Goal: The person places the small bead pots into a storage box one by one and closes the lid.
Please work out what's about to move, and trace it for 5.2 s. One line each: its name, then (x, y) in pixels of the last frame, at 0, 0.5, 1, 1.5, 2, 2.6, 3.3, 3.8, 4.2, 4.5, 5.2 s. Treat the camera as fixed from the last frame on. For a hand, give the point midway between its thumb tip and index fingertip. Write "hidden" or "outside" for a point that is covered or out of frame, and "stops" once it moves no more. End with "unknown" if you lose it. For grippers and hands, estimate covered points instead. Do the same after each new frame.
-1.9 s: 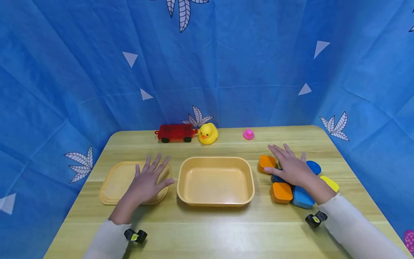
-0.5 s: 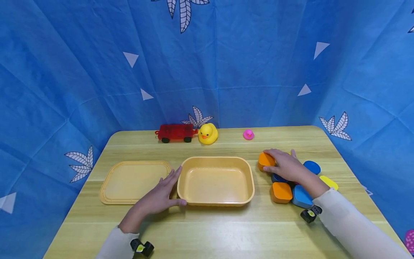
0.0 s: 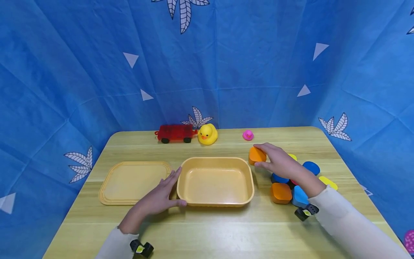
orange square bead pot: (257, 155) (240, 158) (213, 167) (198, 172) (191, 172) stops
right hand: (255, 154) (237, 157) (212, 166) (198, 171) (192, 173) (195, 171) (214, 170) (238, 165) (262, 160) (277, 157) (285, 159)

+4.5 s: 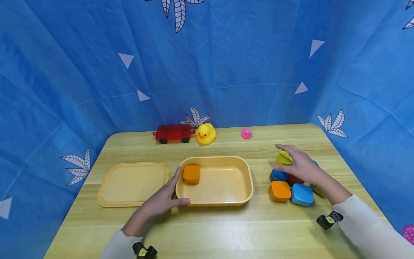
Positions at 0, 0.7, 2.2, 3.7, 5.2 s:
yellow square bead pot: (285, 159) (287, 159) (272, 154) (214, 171) (207, 173)
right hand: (275, 155) (284, 157) (268, 153) (212, 169) (211, 169)

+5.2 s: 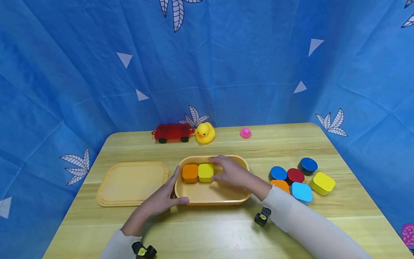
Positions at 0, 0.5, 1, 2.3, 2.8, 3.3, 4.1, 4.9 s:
blue round bead pot: (278, 174) (278, 174) (278, 174) (278, 174) (278, 172) (278, 173) (278, 171) (263, 166)
right hand: (210, 168) (218, 170) (232, 169) (273, 169) (273, 169) (275, 170) (273, 169) (260, 164)

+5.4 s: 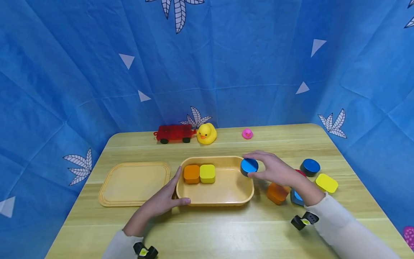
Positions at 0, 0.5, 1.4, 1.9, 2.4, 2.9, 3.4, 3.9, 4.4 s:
blue round bead pot: (249, 167) (234, 171) (223, 173) stops
right hand: (246, 165) (231, 170) (220, 172) (220, 171) (221, 169) (230, 167) (249, 169) (268, 178) (272, 187)

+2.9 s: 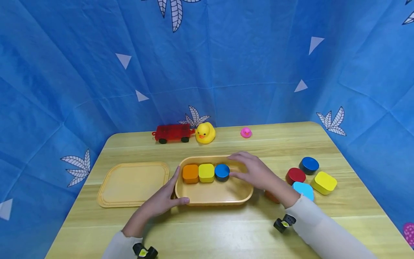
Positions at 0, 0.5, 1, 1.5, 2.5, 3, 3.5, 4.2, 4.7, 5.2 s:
orange square bead pot: (272, 196) (272, 196) (272, 196) (275, 190) (274, 185) (267, 175) (253, 165) (239, 169) (236, 171) (236, 173)
right hand: (229, 166) (248, 168) (267, 177) (271, 186) (272, 183) (264, 172) (251, 165) (237, 168) (233, 171) (233, 171)

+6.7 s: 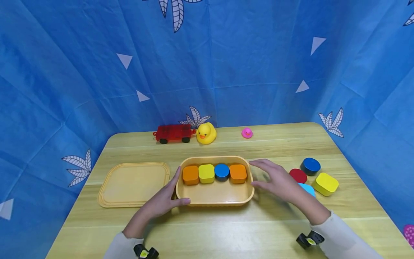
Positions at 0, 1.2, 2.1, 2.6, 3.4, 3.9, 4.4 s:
red round bead pot: (298, 176) (297, 177) (296, 176) (294, 173) (273, 169) (253, 167) (229, 175)
right hand: (251, 172) (289, 172) (290, 171) (288, 169) (268, 165) (249, 165) (226, 174)

